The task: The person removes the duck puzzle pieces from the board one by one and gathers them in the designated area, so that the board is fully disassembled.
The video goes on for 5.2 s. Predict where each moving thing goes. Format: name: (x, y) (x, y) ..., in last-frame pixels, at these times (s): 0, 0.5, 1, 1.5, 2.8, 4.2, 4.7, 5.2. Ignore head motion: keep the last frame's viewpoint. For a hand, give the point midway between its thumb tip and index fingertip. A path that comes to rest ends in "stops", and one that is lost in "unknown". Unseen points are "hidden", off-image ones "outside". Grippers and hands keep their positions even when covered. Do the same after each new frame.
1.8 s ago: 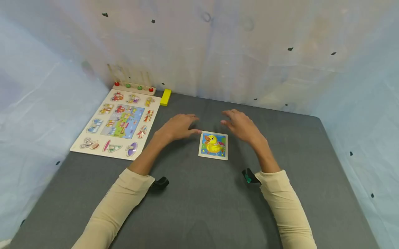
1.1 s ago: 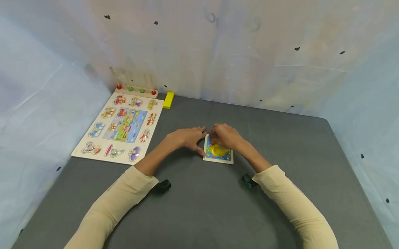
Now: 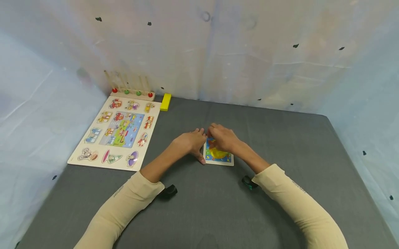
blue jigsaw corner piece with orange beak: (211, 142) (210, 142) (211, 142) (228, 129) (245, 139) hidden hidden hidden
jigsaw piece with yellow duck head: (218, 143) (218, 143) (218, 143) (218, 143) (218, 143) (217, 142) (217, 142) (222, 136)
right hand: (207, 143) (207, 145) (208, 143) (228, 127) (241, 139) (213, 146) (216, 146) (218, 135)

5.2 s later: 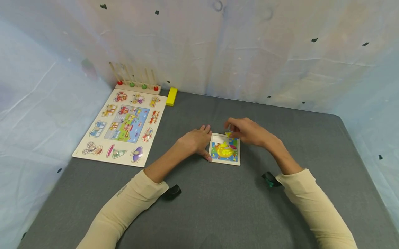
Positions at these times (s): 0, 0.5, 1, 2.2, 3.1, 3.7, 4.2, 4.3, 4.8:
jigsaw piece with yellow duck head: (229, 134) (249, 130) (268, 140) (266, 140) hidden hidden hidden hidden hidden
right hand: (225, 133) (246, 130) (263, 136) (264, 141) (231, 144) stops

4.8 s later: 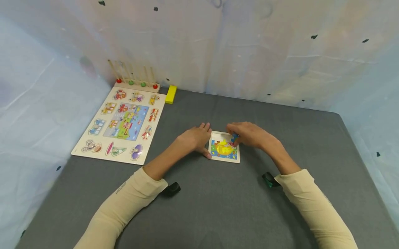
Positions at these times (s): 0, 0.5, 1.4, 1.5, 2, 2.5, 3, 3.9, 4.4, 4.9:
blue and green jigsaw corner piece with pink tab: (234, 138) (239, 134) (280, 140) stops
right hand: (230, 142) (239, 134) (277, 136) (278, 136) (277, 140) (273, 136) (251, 132) (217, 147) (217, 148) (215, 144)

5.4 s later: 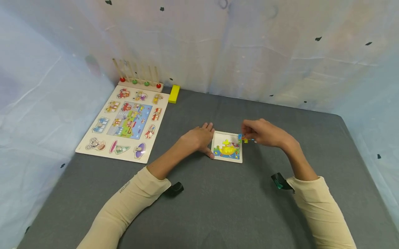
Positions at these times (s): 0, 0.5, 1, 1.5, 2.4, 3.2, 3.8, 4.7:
blue jigsaw edge piece with yellow duck chest: (243, 138) (256, 148) stops
right hand: (242, 138) (255, 147) (255, 151) (255, 151) (244, 144) (225, 147) stops

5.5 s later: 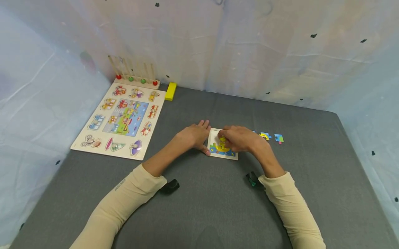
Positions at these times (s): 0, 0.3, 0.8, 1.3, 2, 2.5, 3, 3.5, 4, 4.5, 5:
yellow cross-shaped jigsaw piece: (223, 142) (223, 141) (221, 144) (222, 145) (257, 139) (265, 149) stops
right hand: (219, 143) (219, 142) (219, 146) (220, 147) (255, 140) (265, 150) (265, 149) (262, 146) (241, 142) (228, 146) (229, 146)

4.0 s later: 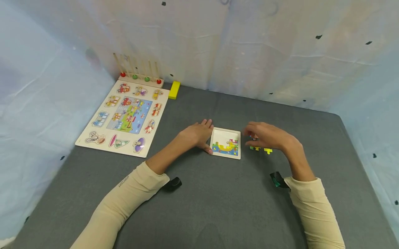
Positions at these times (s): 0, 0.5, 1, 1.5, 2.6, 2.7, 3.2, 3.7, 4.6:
pink, blue and yellow jigsaw edge piece: (234, 144) (234, 143) (234, 143) (234, 143) (234, 142) (234, 141) (245, 136) (279, 141) (282, 151)
right hand: (243, 142) (230, 145) (232, 145) (231, 145) (231, 143) (231, 143) (242, 137) (275, 142) (280, 153)

